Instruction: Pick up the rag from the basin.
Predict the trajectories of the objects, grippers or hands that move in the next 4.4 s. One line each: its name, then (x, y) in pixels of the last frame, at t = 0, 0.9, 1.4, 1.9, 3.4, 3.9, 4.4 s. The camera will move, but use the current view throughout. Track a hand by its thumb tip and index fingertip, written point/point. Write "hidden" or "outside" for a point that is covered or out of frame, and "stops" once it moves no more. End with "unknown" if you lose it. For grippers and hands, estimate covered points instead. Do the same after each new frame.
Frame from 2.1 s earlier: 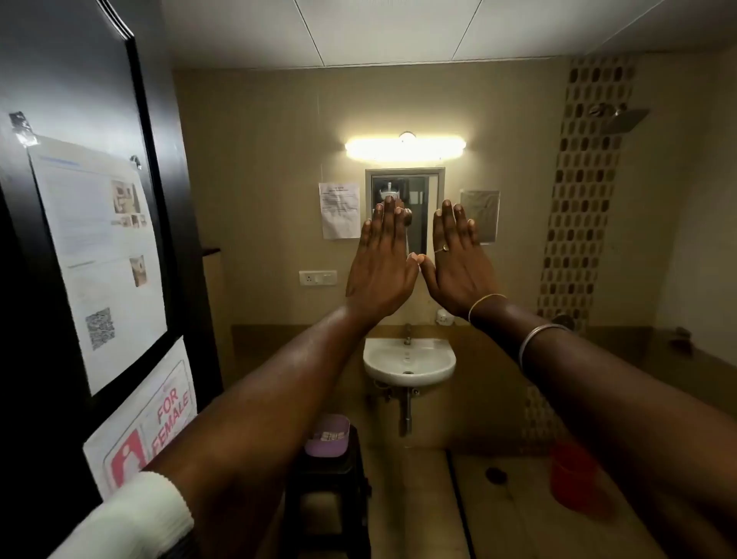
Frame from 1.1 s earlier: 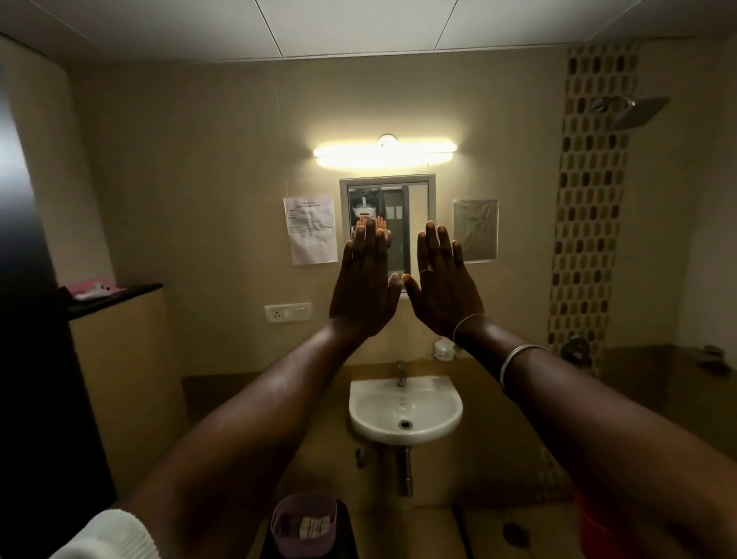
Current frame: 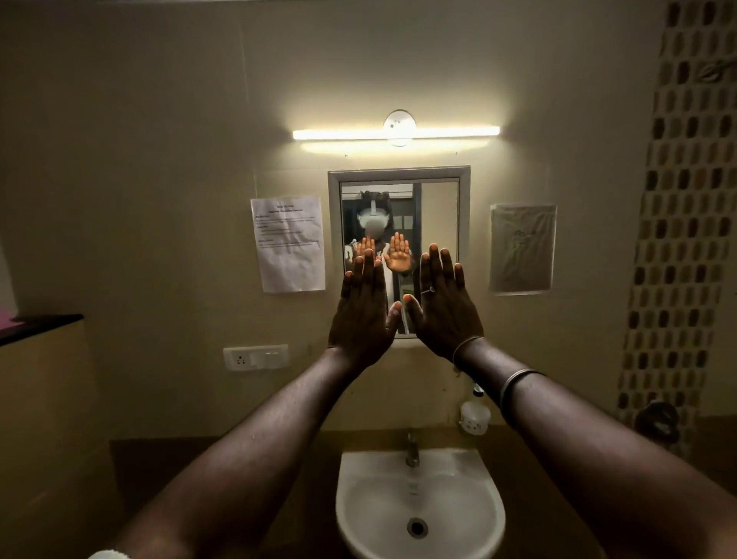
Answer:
left hand: (397, 304)/(375, 263) (367, 385)/(356, 359) (301, 512)/(301, 495) outside unknown
right hand: (409, 297)/(427, 258) (386, 393)/(394, 365) (337, 506)/(332, 474) outside outside outside outside

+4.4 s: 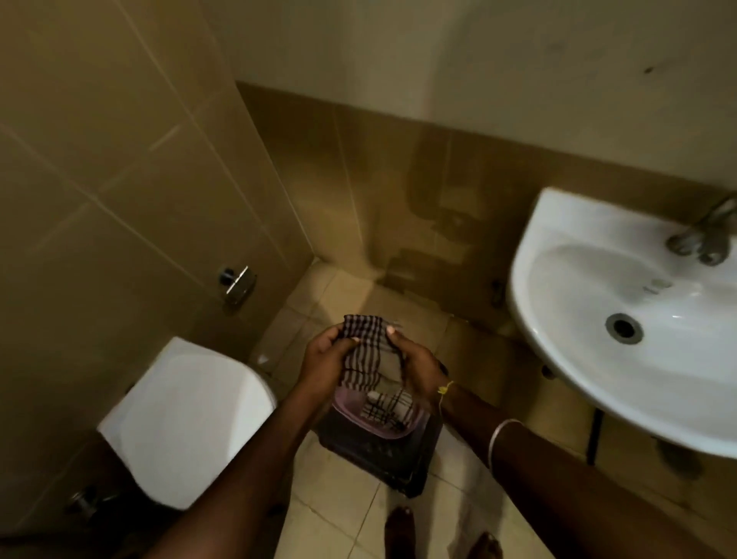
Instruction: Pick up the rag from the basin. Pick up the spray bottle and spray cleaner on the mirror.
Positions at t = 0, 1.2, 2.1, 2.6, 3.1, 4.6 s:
dark brown checked rag: (368, 352) outside outside outside outside outside
left hand: (354, 343)/(363, 330) outside outside outside outside outside
right hand: (387, 331)/(368, 337) outside outside outside outside outside

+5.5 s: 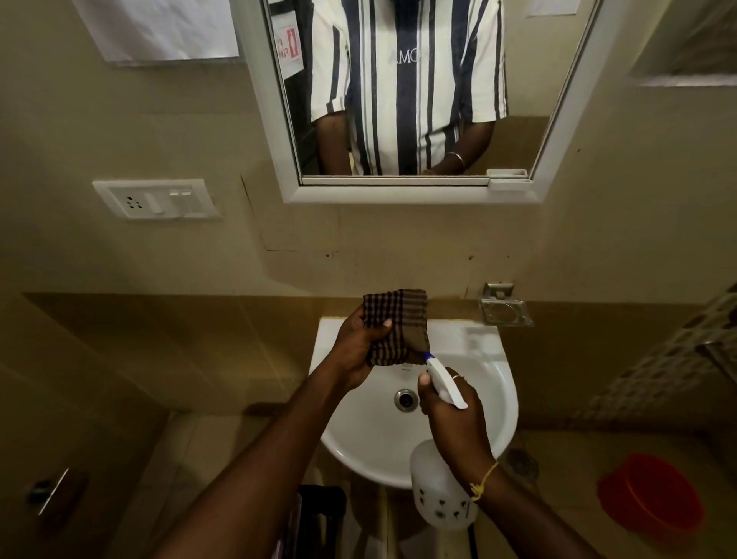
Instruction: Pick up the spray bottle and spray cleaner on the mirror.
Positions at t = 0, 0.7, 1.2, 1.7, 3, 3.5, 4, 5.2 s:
white spray bottle with blue nozzle: (443, 459) (426, 469) (417, 377) hidden hidden hidden hidden hidden
right hand: (422, 374)/(420, 382) (401, 389)/(401, 396) (408, 423)/(412, 419) unknown

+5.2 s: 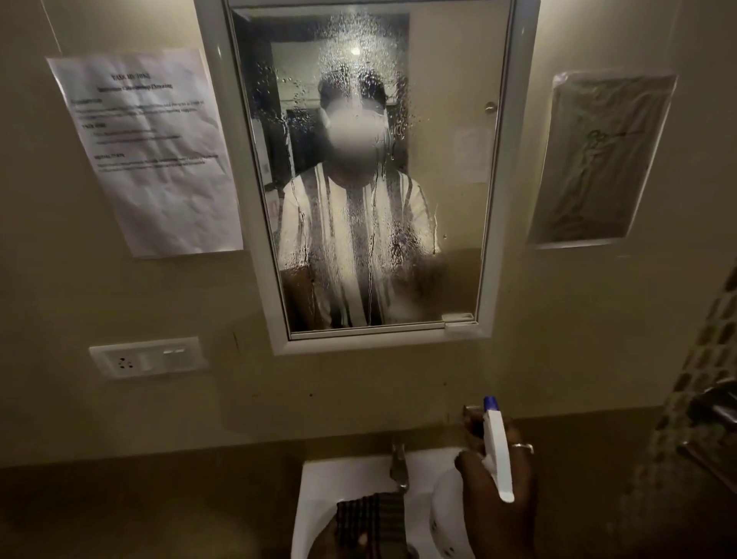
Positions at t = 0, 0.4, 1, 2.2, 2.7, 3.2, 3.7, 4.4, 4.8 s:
dark brown checked rag: hidden (364, 548) outside outside outside outside outside outside outside
white spray bottle with blue nozzle: hidden outside (458, 537) outside outside outside outside outside outside

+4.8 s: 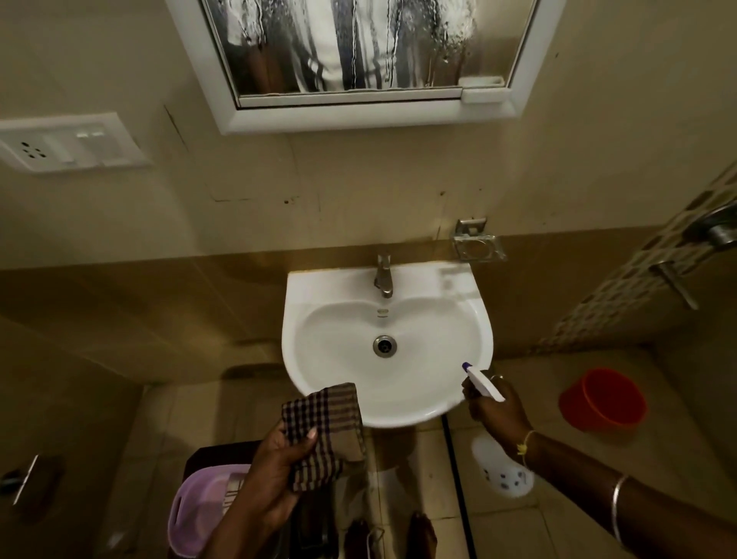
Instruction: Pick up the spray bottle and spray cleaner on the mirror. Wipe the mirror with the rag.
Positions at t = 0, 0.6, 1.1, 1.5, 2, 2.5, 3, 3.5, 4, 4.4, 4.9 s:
dark brown checked rag: (325, 436) (322, 428) (329, 421) (336, 419) (350, 414) (370, 411) (381, 396) (402, 359) (406, 314) (394, 203) hidden
white spray bottle with blue nozzle: (497, 445) (433, 476) (449, 380) (505, 287) (513, 202) (512, 195) (517, 184) stops
left hand: (319, 435)/(321, 408) (320, 429)/(322, 402) (327, 423)/(328, 396) (342, 419)/(332, 395) (373, 420)/(334, 382) (371, 408)/(348, 383) (379, 404)/(382, 375) (398, 354)/(390, 332) (393, 305)/(398, 289) (368, 179)/(378, 157) outside
right hand: (470, 402)/(465, 391) (419, 432)/(413, 421) (428, 370)/(425, 342) (484, 270)/(492, 256) (492, 193)/(495, 184) (492, 180)/(500, 175) (489, 200)/(527, 187) (432, 308)/(406, 322) (437, 299)/(395, 299) (407, 194)/(387, 164) unknown

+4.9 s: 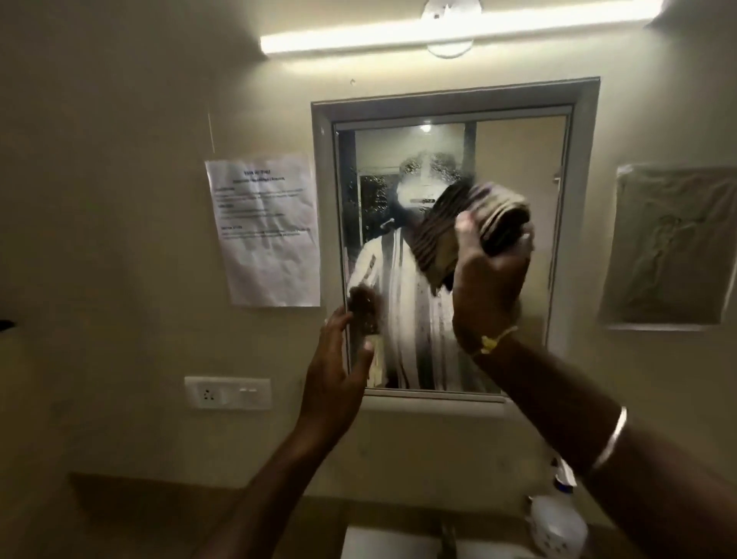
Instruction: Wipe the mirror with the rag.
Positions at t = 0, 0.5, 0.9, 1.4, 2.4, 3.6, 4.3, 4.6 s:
dark brown checked rag: (466, 228) (406, 153) (370, 160) (370, 169) (404, 159) (454, 163) (488, 324) (510, 186)
left hand: (367, 342)/(351, 309) (370, 336)/(341, 288) (369, 336)/(347, 295) (367, 333)/(348, 295) (358, 380)/(342, 336) (358, 386)/(343, 340) stops
right hand: (467, 219)/(497, 204) (392, 165)/(390, 126) (336, 188)/(344, 137) (336, 204)/(343, 153) (364, 188)/(377, 137) (414, 194)/(428, 143) (460, 351)/(469, 309) (472, 213)/(487, 162)

